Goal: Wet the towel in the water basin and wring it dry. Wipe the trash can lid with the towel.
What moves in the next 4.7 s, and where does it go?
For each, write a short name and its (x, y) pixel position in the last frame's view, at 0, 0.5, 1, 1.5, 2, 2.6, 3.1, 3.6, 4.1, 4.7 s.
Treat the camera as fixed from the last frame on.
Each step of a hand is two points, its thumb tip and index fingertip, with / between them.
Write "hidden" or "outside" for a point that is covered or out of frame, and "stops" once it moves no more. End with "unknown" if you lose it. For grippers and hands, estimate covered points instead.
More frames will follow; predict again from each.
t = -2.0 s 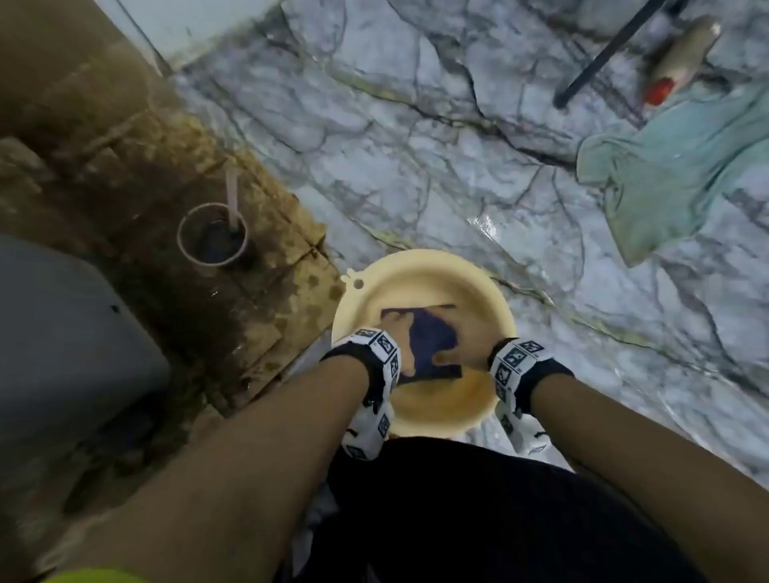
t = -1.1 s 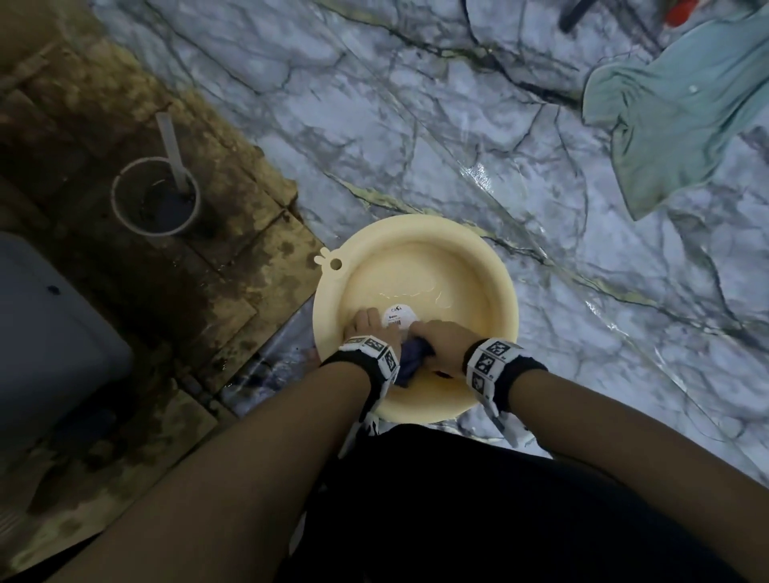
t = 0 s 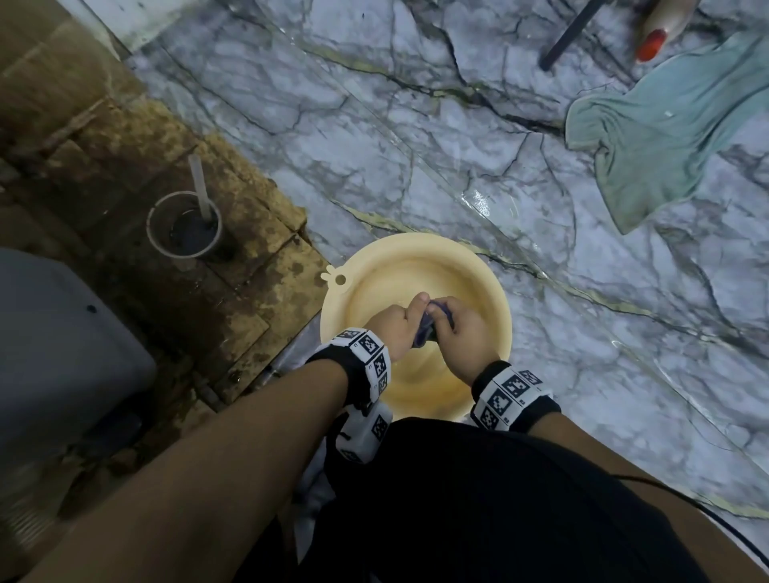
small blue towel: (429, 323) (425, 336) (425, 336) (396, 274) hidden outside outside outside outside outside
grey pedal trash can with white lid: (63, 351) (63, 351) (63, 351) (63, 351) (63, 351) outside outside outside outside outside
left hand: (423, 292)/(413, 342) (420, 301)/(409, 344) (428, 322)/(409, 315) (393, 274)/(373, 249) unknown
right hand: (432, 304)/(423, 313) (430, 303)/(437, 340) (433, 309)/(421, 307) (416, 269)/(419, 253) unknown

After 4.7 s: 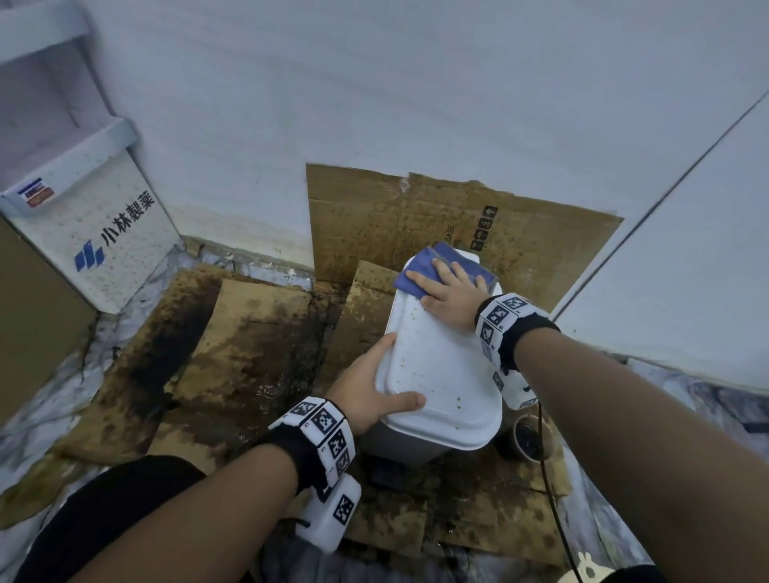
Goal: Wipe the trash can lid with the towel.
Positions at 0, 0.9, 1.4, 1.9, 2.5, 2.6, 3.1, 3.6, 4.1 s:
small blue towel: (440, 269) (434, 388) (476, 405) (518, 437) (480, 440) (475, 433) (458, 354) (439, 287) (431, 252)
grey pedal trash can with white lid: (439, 361) (434, 360) (437, 358) (437, 358) (417, 352) (413, 350) (397, 345) (378, 339) (378, 340)
left hand: (429, 396)/(399, 332) (416, 448)/(388, 354) (417, 421)/(387, 348) (464, 402)/(443, 332) (460, 391)/(445, 349) (456, 388)/(440, 344) (424, 375)/(412, 331) (390, 365)/(382, 324) (384, 368)/(375, 323)
right hand: (420, 293)/(409, 271) (428, 427)/(400, 396) (500, 440)/(469, 428) (530, 441)/(527, 399) (481, 407)/(482, 388) (479, 399)/(477, 381) (461, 329)/(451, 320) (444, 270)/(434, 273) (429, 236)/(412, 238)

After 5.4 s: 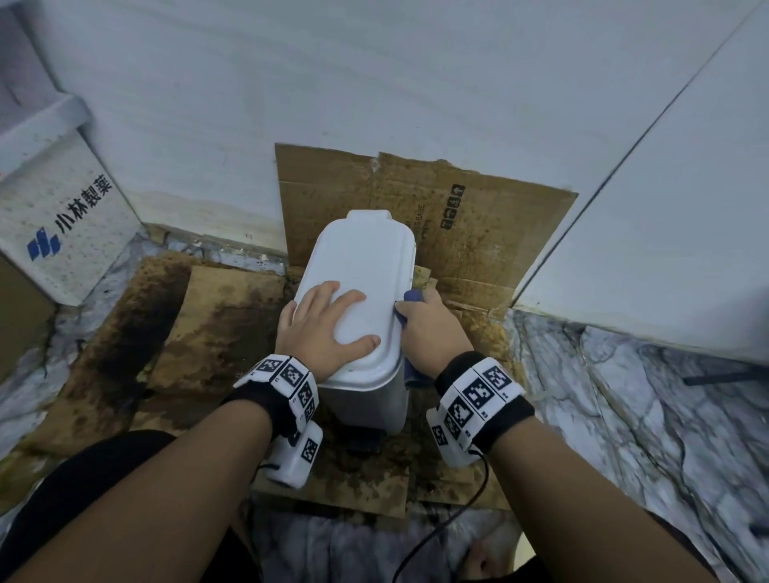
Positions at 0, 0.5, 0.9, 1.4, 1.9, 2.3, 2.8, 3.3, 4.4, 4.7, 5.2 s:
small blue towel: (410, 315) (427, 390) (399, 378) (405, 296) (408, 251) (416, 255) (421, 258) (427, 288) (456, 412) (453, 345) (443, 281)
grey pedal trash can with white lid: (358, 315) (358, 317) (351, 314) (348, 307) (347, 304) (352, 307) (356, 312) (364, 316) (385, 325) (396, 324) (410, 321)
left hand: (374, 336)/(362, 297) (367, 333)/(357, 295) (360, 332)/(351, 294) (353, 331)/(345, 291) (349, 332)/(342, 289) (361, 332)/(351, 290) (374, 334)/(363, 293) (384, 336)/(371, 294) (415, 342)/(401, 302) (412, 333)/(396, 292) (422, 340)/(407, 289)
right hand: (402, 320)/(395, 321) (434, 367)/(412, 343) (404, 354)/(393, 322) (404, 282)/(399, 262) (409, 233)/(388, 225) (422, 237)/(398, 235) (421, 259)/(413, 261) (431, 284)/(417, 283) (459, 387)/(424, 388) (456, 345)/(451, 297) (451, 293)/(439, 270)

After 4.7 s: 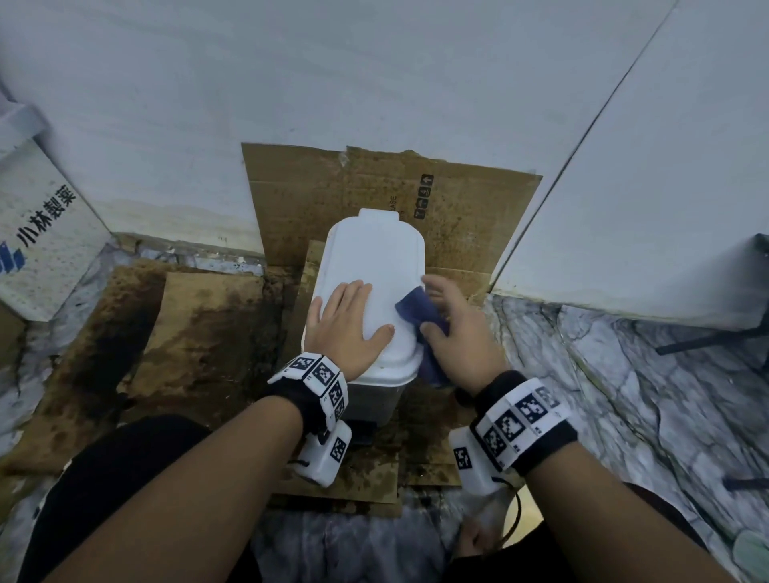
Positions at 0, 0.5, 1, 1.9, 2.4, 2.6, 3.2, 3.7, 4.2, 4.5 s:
small blue towel: (424, 325) (414, 267) (388, 226) (365, 301) (403, 353) (449, 367) (430, 386) (387, 377) (348, 377) (327, 388)
grey pedal trash can with white lid: (370, 310) (384, 306) (383, 303) (382, 317) (387, 322) (390, 322) (395, 324) (391, 319) stops
left hand: (386, 317)/(369, 280) (396, 324)/(379, 276) (358, 308)/(343, 271) (337, 369)/(349, 314) (343, 375)/(340, 317) (359, 358)/(342, 316) (373, 350)/(352, 314) (366, 346)/(353, 312) (351, 323)/(362, 337) (320, 327)/(343, 331)
right hand: (427, 325)/(419, 279) (423, 278)/(410, 256) (399, 230)/(383, 215) (357, 318)/(329, 304) (419, 384)/(379, 366) (467, 373)/(434, 351) (438, 404)/(439, 373) (396, 405)/(392, 366) (356, 409)/(350, 360) (352, 401)/(329, 366)

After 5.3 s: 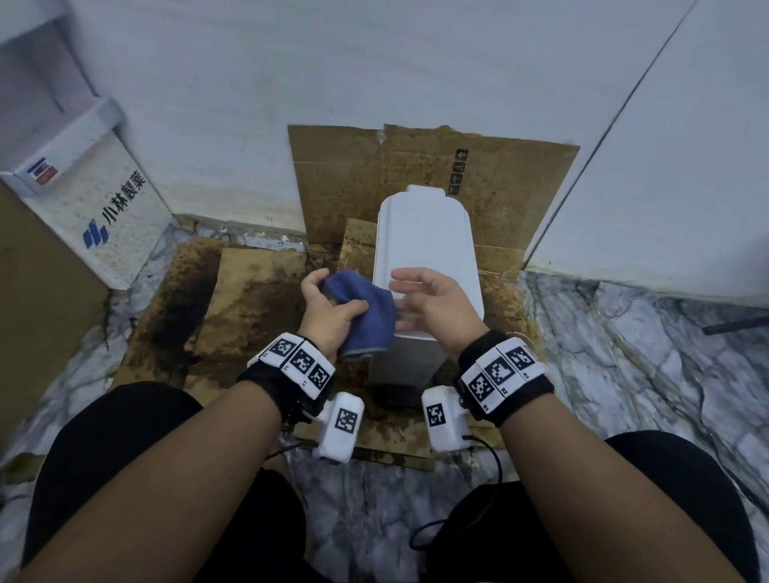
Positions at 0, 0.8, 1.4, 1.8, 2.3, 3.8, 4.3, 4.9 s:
small blue towel: (364, 313) (381, 332) (387, 337) (413, 320) (442, 311) (451, 199) (443, 215) (432, 260)
grey pedal trash can with white lid: (424, 280) (436, 296) (438, 304) (454, 304) (474, 303) stops
left hand: (364, 303)/(330, 271) (384, 327)/(368, 300) (405, 333)/(397, 306) (418, 323)/(418, 301) (457, 306)/(447, 288) (457, 202)/(458, 194) (448, 214)/(452, 205) (443, 260)/(433, 238)
right hand: (408, 300)/(392, 275) (464, 312)/(488, 287) (433, 300)/(439, 273) (461, 305)/(463, 281) (493, 307)/(488, 284) (495, 304)/(488, 283) stops

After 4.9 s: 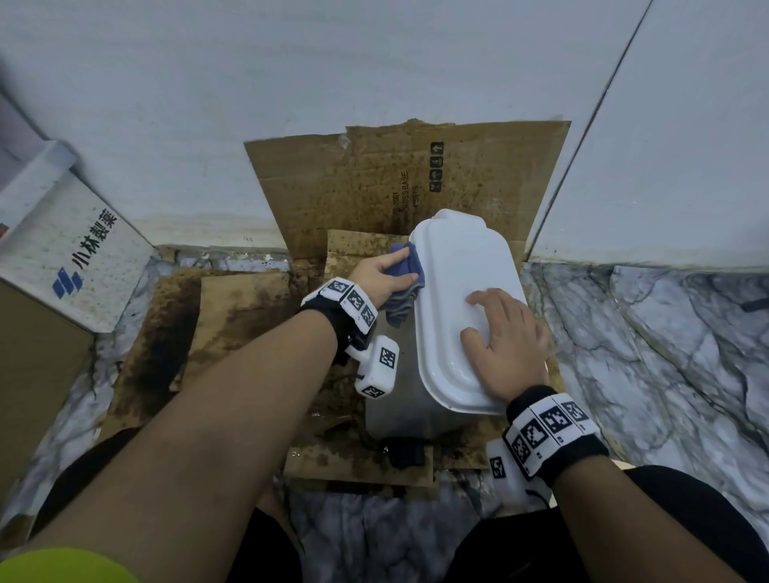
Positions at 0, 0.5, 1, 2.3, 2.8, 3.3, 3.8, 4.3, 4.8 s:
small blue towel: (404, 280) (406, 344) (411, 382) (466, 448) (397, 355) (432, 363) (430, 375) (421, 352) (420, 309)
grey pedal trash can with white lid: (454, 325) (455, 332) (448, 330) (442, 334) (457, 333) (460, 330) stops
left hand: (414, 280)/(404, 254) (418, 351)/(406, 318) (433, 385)/(401, 351) (479, 475)/(472, 428) (409, 372)/(389, 330) (451, 377)/(439, 339) (448, 375)/(445, 362) (437, 353)/(433, 337) (434, 310)/(431, 293)
right hand: (471, 330)/(467, 304) (469, 331)/(465, 301) (453, 325)/(453, 288) (446, 322)/(451, 287) (464, 325)/(466, 290) (471, 324)/(473, 289) (464, 325)/(467, 289) stops

